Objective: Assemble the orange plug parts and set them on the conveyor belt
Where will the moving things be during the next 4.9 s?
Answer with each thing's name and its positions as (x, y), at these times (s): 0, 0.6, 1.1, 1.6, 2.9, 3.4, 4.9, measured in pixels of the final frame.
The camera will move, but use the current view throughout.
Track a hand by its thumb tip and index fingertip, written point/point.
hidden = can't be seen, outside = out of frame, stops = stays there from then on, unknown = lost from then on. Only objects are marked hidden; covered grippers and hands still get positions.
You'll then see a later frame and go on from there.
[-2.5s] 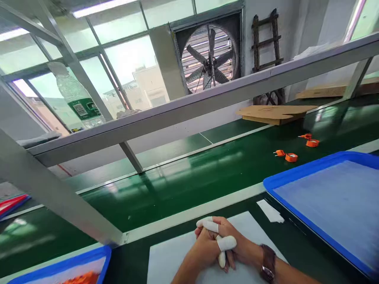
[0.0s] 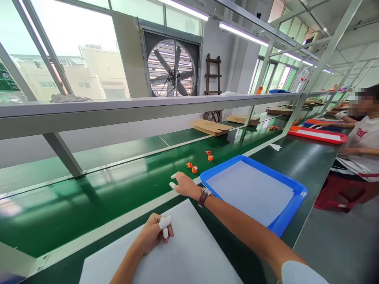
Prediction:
orange plug: (193, 168) (192, 157) (196, 157) hidden (137, 248) (141, 242) (144, 230)
orange plug: (210, 156) (210, 156) (198, 152) hidden (179, 214) stops
left hand: (173, 217)/(168, 238) (177, 222)/(176, 242) unknown
right hand: (171, 185)/(171, 179) (192, 165)/(193, 162) (195, 162)/(197, 162) unknown

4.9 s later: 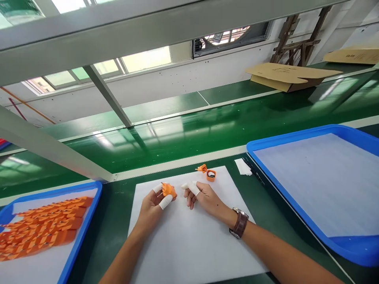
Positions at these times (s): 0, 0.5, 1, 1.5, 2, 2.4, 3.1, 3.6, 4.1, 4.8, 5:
orange plug: (169, 191) (116, 204) hidden hidden hidden hidden hidden hidden hidden hidden hidden
orange plug: (209, 174) (209, 174) (209, 174) (209, 174) (203, 172) (182, 195) (182, 199) (181, 204) stops
left hand: (171, 196)/(170, 186) (120, 210)/(109, 196) unknown
right hand: (188, 183)/(183, 192) (183, 204)/(180, 199) (185, 208)/(181, 200) (185, 209)/(174, 207) (209, 182)/(205, 176) (185, 211)/(182, 185) (187, 201)/(181, 194) (185, 205)/(178, 200) stops

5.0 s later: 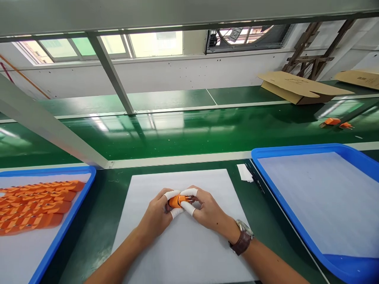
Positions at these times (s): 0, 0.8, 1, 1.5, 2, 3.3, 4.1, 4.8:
orange plug: (178, 201) (172, 193) (169, 191) outside (1, 260) hidden hidden hidden
left hand: (179, 207)/(181, 193) (178, 202)/(178, 187) (173, 199)/(171, 184) (20, 251)/(3, 244) (11, 260)/outside (180, 182)/(186, 175) (185, 182)/(190, 181) (186, 175)/(186, 180)
right hand: (186, 203)/(180, 198) (190, 187)/(186, 194) (185, 199)/(181, 196) (184, 204)/(179, 200) (182, 206)/(178, 200) (191, 182)/(190, 188) (192, 179)/(189, 189) (204, 163)/(202, 165)

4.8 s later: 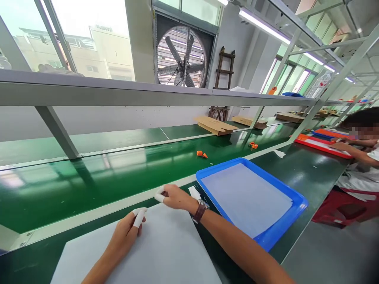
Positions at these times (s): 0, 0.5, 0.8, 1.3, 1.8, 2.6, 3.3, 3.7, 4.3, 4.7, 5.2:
orange plug: (201, 154) (192, 154) (185, 157) (121, 223) (107, 258) (107, 255) (117, 250) (122, 244) (122, 243) (122, 238) (115, 244)
left hand: (143, 215)/(144, 222) (146, 222)/(148, 229) (147, 222)/(147, 230) (130, 210)/(136, 213) (120, 259)/(125, 235) (119, 249)/(122, 242) (128, 257)/(131, 240) (130, 254)/(131, 242) (130, 255)/(133, 240) (132, 251)/(131, 236) (127, 246)/(131, 234)
right hand: (160, 197)/(159, 199) (191, 155)/(192, 152) (183, 157)/(183, 155) (140, 219)/(128, 209) (132, 256)/(125, 242) (133, 247)/(130, 243) (136, 248)/(132, 243) (140, 248)/(135, 245) (139, 248)/(134, 248) (140, 230)/(138, 239) (138, 242)/(135, 245)

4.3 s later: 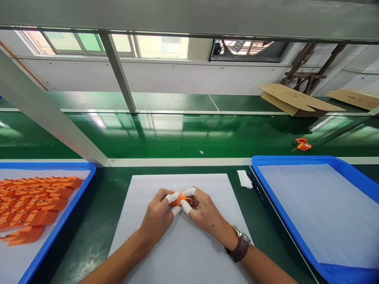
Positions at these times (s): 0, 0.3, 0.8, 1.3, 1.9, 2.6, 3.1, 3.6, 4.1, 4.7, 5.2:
orange plug: (180, 200) (178, 195) (174, 193) outside hidden hidden hidden hidden hidden hidden hidden
orange plug: (303, 145) (303, 145) (303, 145) (303, 145) (303, 145) (303, 145) (303, 145) (303, 145) (248, 143) (226, 142) (177, 182)
left hand: (176, 203)/(181, 195) (178, 202)/(178, 190) (177, 198)/(179, 189) outside outside (191, 200)/(197, 199) (192, 202)/(199, 197) (192, 203)/(199, 196) (191, 206)/(199, 202) (187, 206)/(190, 206) (177, 190)/(180, 174)
right hand: (184, 202)/(181, 200) (188, 190)/(184, 195) (185, 198)/(181, 199) (182, 208)/(177, 204) (203, 217)/(194, 230) unknown

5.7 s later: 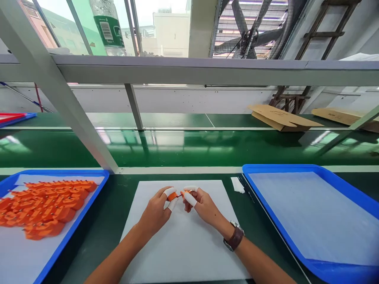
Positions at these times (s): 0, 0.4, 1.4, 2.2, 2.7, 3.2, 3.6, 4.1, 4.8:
orange plug: (178, 196) (179, 201) (186, 203) (186, 202) (185, 201) (185, 203) (180, 200) (180, 197) outside
left hand: (173, 199)/(178, 191) (177, 200)/(181, 194) (180, 205)/(184, 198) (182, 206)/(187, 197) (183, 205)/(189, 196) (182, 207)/(186, 197) (178, 205)/(181, 193) (180, 202)/(181, 192) (2, 242)/outside
right hand: (186, 194)/(184, 192) (187, 207)/(182, 199) (190, 204)/(186, 201) (190, 205)/(187, 201) (189, 203)/(186, 199) (190, 196)/(187, 201) (191, 196)/(185, 193) (190, 198)/(184, 198) (188, 213)/(183, 204)

